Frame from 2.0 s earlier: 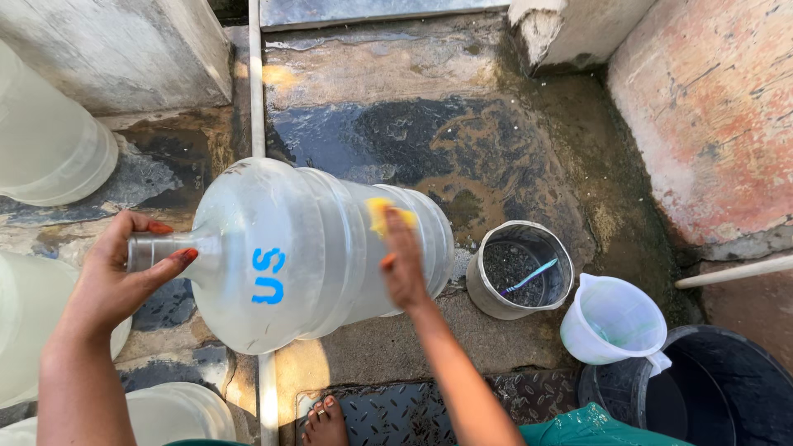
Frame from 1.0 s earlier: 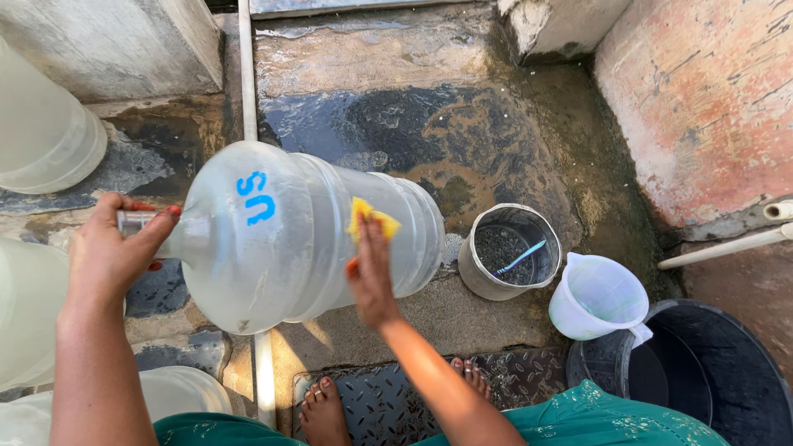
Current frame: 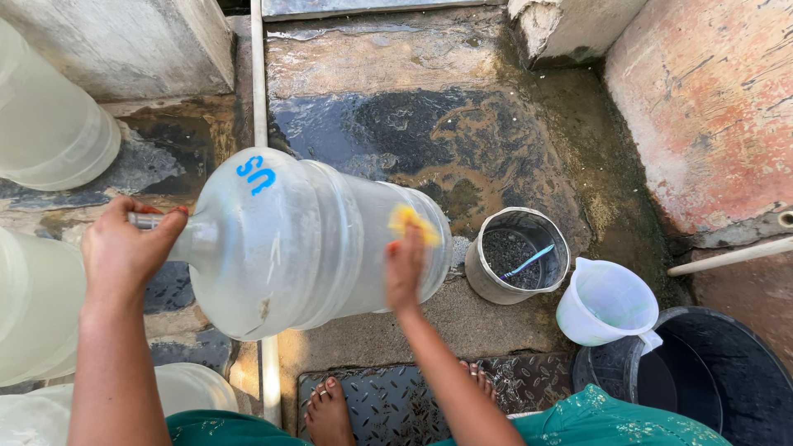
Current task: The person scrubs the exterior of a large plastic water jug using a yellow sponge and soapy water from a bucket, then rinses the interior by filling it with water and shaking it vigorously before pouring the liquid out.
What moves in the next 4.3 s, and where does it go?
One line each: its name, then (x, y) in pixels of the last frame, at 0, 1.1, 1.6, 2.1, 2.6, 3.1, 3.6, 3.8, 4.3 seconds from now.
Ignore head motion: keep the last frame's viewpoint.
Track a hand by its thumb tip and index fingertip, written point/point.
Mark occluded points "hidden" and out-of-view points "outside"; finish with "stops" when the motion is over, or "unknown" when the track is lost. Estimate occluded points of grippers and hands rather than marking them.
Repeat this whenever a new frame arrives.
large clear plastic water jug: (310, 243) (311, 258) (298, 258) (305, 254) (314, 245) (304, 237) (318, 225) (304, 221) (307, 219)
yellow sponge: (413, 225) (304, 171) (324, 203) (257, 311) (362, 283) (421, 232) (394, 197) (441, 210) (411, 219)
left hand: (181, 216)/(146, 218) (204, 224)/(195, 225) (233, 218)/(205, 207) (227, 218)/(201, 213) (218, 211)/(191, 209) (199, 212)/(182, 208) (192, 205)/(174, 205) (180, 197)/(166, 197) (181, 200)/(162, 201)
right hand: (390, 244)/(404, 216) (321, 188)/(309, 160) (299, 248)/(307, 194) (234, 400)/(230, 317) (322, 335)/(357, 281) (398, 267)/(426, 224) (393, 232)/(390, 193) (442, 222)/(445, 209) (392, 233)/(402, 214)

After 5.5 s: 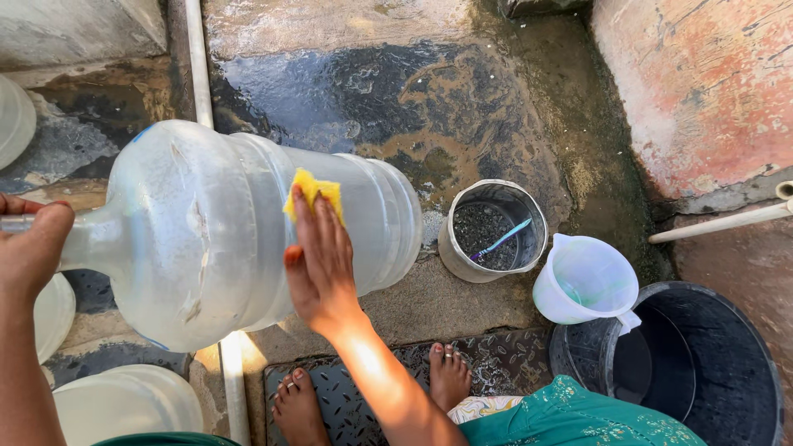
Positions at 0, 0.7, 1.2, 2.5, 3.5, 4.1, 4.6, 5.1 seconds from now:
large clear plastic water jug: (250, 233) (253, 223) (245, 244) (241, 254) (250, 224) (256, 225) (257, 226) (260, 234)
yellow sponge: (313, 198) (295, 205) (302, 186) (259, 208) (329, 252) (319, 216) (305, 226) (292, 235)
left hand: (62, 215)/(50, 222) (72, 196)/(48, 204) (131, 227)/(68, 211) (139, 231)/(73, 219) (140, 218)/(73, 204) (131, 227)/(74, 202) (104, 218)/(64, 205) (86, 211)/(29, 211)
right hand: (297, 235)/(317, 189) (290, 264)/(297, 206) (318, 225)/(300, 175) (249, 251)/(252, 188) (300, 314)/(329, 242) (325, 273)/(330, 206) (452, 218)/(409, 223) (271, 290)/(282, 233)

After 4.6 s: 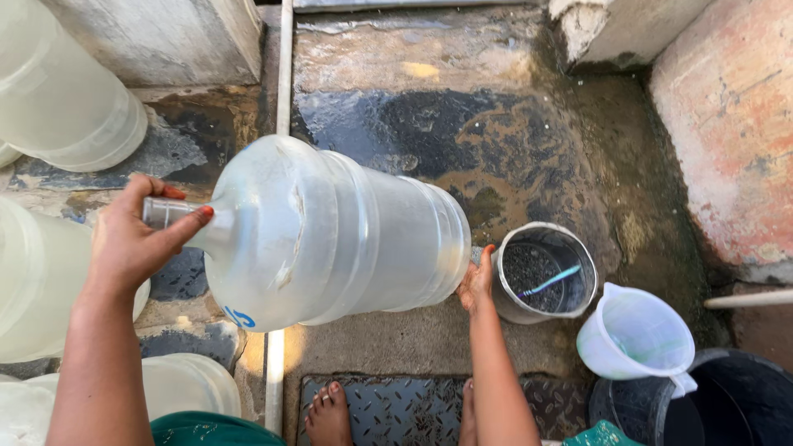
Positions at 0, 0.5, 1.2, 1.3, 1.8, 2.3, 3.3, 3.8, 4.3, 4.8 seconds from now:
large clear plastic water jug: (325, 235) (320, 244) (320, 242) (325, 236) (319, 242) (327, 236) (327, 233) (324, 248) (319, 271) (324, 275)
yellow sponge: (368, 239) (354, 247) (474, 244) (435, 240) (472, 248) (370, 237) (375, 272) (372, 221) (345, 149) (331, 256)
left hand: (206, 215)/(175, 201) (186, 208)/(140, 204) (185, 205)/(152, 206) (195, 200)/(162, 201) (193, 206)/(166, 207) (203, 196)/(178, 199) (233, 203)/(196, 182) (238, 208)/(199, 194) (255, 219)/(227, 217) (262, 225)/(243, 220)
right hand: (495, 249)/(451, 250) (330, 295)/(346, 244) (473, 248)/(454, 240) (432, 261)/(437, 243) (475, 251)/(466, 242) (349, 314)/(362, 243) (352, 337)/(371, 276) (350, 278)/(373, 220) (326, 170)/(340, 140) (271, 322)/(312, 257)

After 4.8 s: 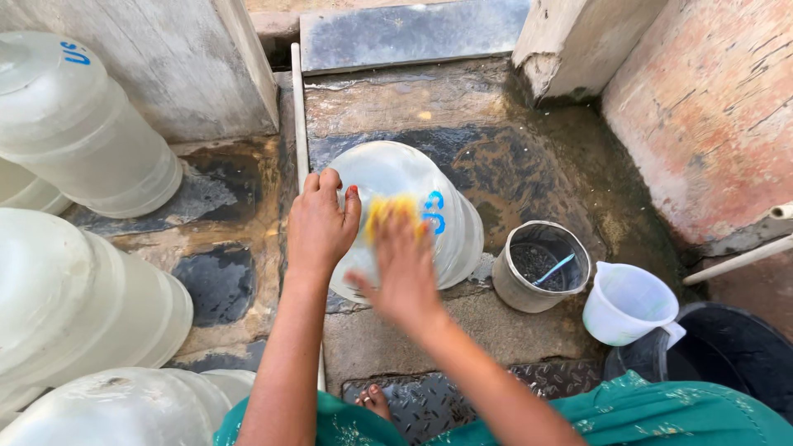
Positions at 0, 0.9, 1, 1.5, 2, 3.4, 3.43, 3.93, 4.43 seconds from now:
large clear plastic water jug: (396, 223) (405, 214) (401, 211) (360, 218) (354, 241) (343, 213) stops
yellow sponge: (394, 217) (324, 211) (348, 211) (440, 214) (473, 233) (430, 249) (430, 259) (432, 250) (441, 226)
left hand: (353, 188)/(337, 187) (390, 180)/(370, 178) (364, 170)/(346, 170) (260, 197)/(258, 198) (222, 217)/(201, 232) (405, 190)/(399, 178) (405, 190)/(398, 178) (406, 182)/(399, 176) (410, 171)/(400, 176)
right hand: (349, 275)/(381, 217) (314, 271)/(323, 217) (340, 288)/(334, 245) (420, 239)/(446, 217) (460, 228)/(462, 235) (441, 253)/(424, 261) (449, 255)/(426, 263) (451, 249)/(421, 253) (467, 238)/(429, 235)

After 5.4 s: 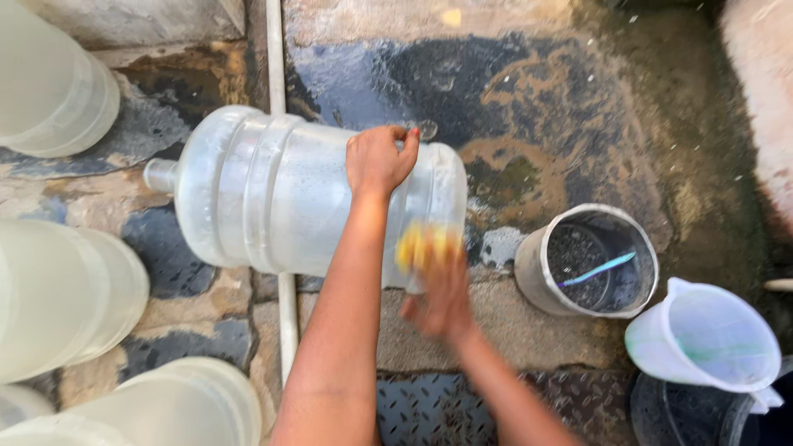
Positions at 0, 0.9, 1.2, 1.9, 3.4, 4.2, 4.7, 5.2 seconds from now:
large clear plastic water jug: (316, 198) (318, 208) (319, 208) (337, 237) (401, 229) (396, 231) stops
yellow sponge: (425, 247) (432, 204) (434, 140) (436, 191) (372, 253) (365, 264) (359, 235) (379, 235)
left hand: (414, 132)/(406, 140) (420, 136)/(411, 145) (415, 132)/(407, 143) (260, 200)/(203, 184) (300, 207)/(265, 205) stops
right hand: (418, 281)/(437, 241) (418, 238)/(432, 213) (427, 168)/(433, 151) (411, 228)/(439, 182) (350, 335)/(373, 239) (369, 276)/(360, 233) (365, 235)/(350, 203) (392, 239)/(385, 206)

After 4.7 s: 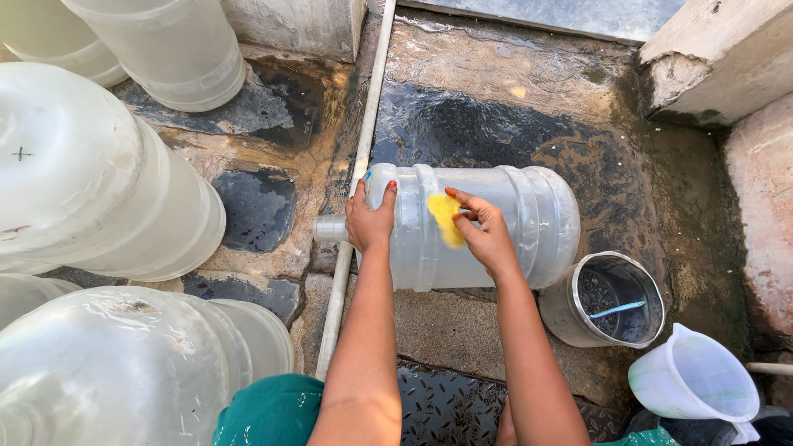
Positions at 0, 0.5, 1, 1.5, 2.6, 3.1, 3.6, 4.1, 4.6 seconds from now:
large clear plastic water jug: (461, 228) (459, 230) (458, 227) (459, 226) (444, 232) (444, 234) (455, 236) stops
yellow sponge: (446, 217) (456, 224) (544, 202) (481, 207) (422, 206) (419, 194) (554, 233) (572, 224) (439, 223)
left hand: (395, 188)/(359, 181) (397, 188)/(360, 181) (396, 187)/(360, 180) (390, 186)/(358, 180) (381, 194)/(347, 185) (385, 192)/(351, 182) (370, 220)/(351, 205) (388, 210)/(347, 203) (387, 203)/(349, 192)
right hand: (451, 217)/(447, 191) (465, 229)/(468, 202) (519, 203)/(541, 192) (457, 244)/(469, 210) (410, 231)/(423, 201) (389, 224)/(413, 192) (528, 245)/(568, 226) (543, 218)/(574, 221) (424, 252)/(451, 216)

